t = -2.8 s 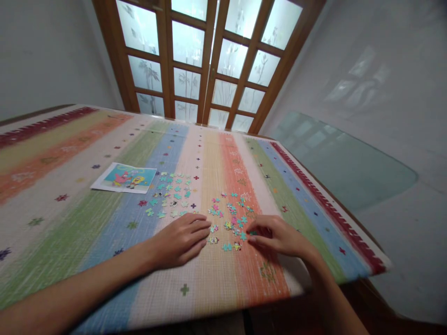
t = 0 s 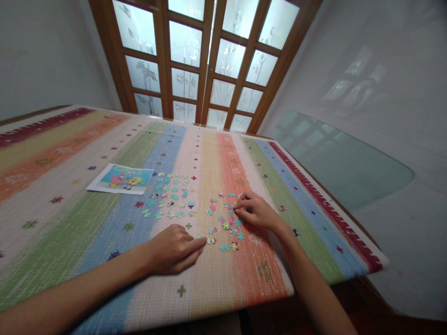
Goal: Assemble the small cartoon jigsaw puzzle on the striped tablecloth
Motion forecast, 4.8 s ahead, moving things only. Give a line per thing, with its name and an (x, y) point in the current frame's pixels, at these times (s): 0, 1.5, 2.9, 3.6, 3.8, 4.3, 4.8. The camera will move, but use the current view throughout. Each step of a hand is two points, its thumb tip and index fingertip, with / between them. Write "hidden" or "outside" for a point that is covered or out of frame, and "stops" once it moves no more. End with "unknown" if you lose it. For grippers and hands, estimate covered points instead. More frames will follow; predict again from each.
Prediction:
right hand: (237, 211)/(234, 215) (243, 212)/(242, 213) (246, 208)/(246, 210) (245, 217)/(241, 219) (243, 223)/(238, 222) (246, 221)/(236, 222) (238, 223)/(224, 225)

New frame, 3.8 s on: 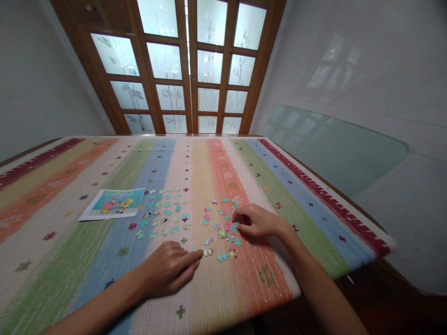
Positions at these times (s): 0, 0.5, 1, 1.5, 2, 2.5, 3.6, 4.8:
right hand: (241, 228)/(235, 228) (243, 225)/(233, 228) (235, 229)/(222, 233) (234, 228)/(225, 233) (233, 228)/(224, 232) stops

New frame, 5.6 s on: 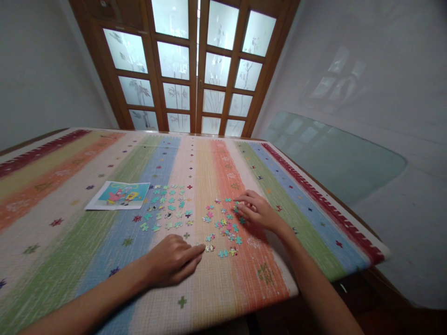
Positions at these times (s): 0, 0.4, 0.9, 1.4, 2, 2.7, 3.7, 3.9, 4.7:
cluster of colorful puzzle pieces: (224, 225) (224, 225) (222, 223) (220, 224) (221, 221) (221, 215) (226, 212) (232, 209) (235, 206)
left hand: (199, 257)/(205, 253) (203, 258)/(203, 253) (201, 255)/(204, 252) (201, 250)/(186, 253) (199, 250)/(186, 254) (197, 247)/(187, 255) stops
right hand: (238, 205)/(231, 203) (236, 236)/(233, 202) (216, 257)/(215, 214) (208, 243)/(209, 211) (208, 222)/(213, 196) (209, 227)/(207, 203) (217, 223)/(209, 205) (222, 219)/(217, 203) (223, 218)/(219, 200)

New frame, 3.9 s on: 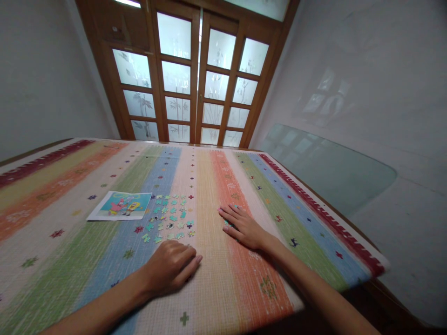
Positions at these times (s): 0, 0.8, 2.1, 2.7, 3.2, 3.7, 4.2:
cluster of colorful puzzle pieces: (233, 220) (236, 216) (238, 212) (243, 210) (254, 204) stops
right hand: (223, 230)/(217, 213) (224, 229)/(219, 210) (225, 215)/(221, 203) (230, 211)/(226, 200) (246, 200)/(243, 195) (249, 196)/(245, 191) (241, 207)/(243, 193)

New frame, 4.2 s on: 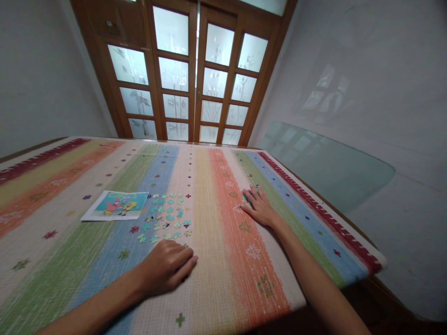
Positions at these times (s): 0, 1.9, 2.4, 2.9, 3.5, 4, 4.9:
right hand: (239, 205)/(242, 191) (240, 205)/(241, 194) (240, 205)/(241, 195) (241, 203)/(240, 193) (243, 202)/(240, 194) (241, 205)/(239, 195) (210, 227)/(200, 222)

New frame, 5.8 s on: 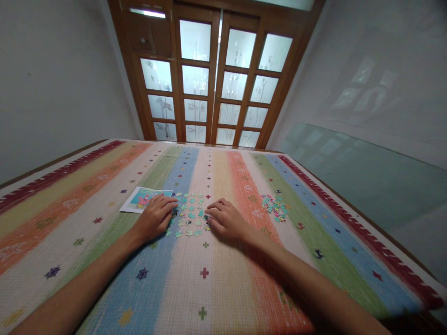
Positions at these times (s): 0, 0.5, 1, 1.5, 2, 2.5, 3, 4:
teal and white puzzle piece: hidden (204, 205) (213, 211) (224, 235) stops
light teal puzzle piece: hidden hidden hidden hidden hidden hidden (190, 222) (218, 237)
left hand: (170, 211)/(179, 209) (174, 214)/(181, 215) (179, 218)/(185, 218) (188, 224)/(190, 223) (187, 224)/(189, 222) (187, 224)/(188, 222) (187, 222)/(186, 224) (216, 239)/(220, 233)
right hand: (208, 219)/(203, 218) (205, 207)/(203, 209) (214, 211)/(212, 211) (228, 236)/(226, 240) (230, 239)/(224, 237) (222, 240)/(223, 238) (220, 239)/(222, 237) (225, 237)/(223, 238)

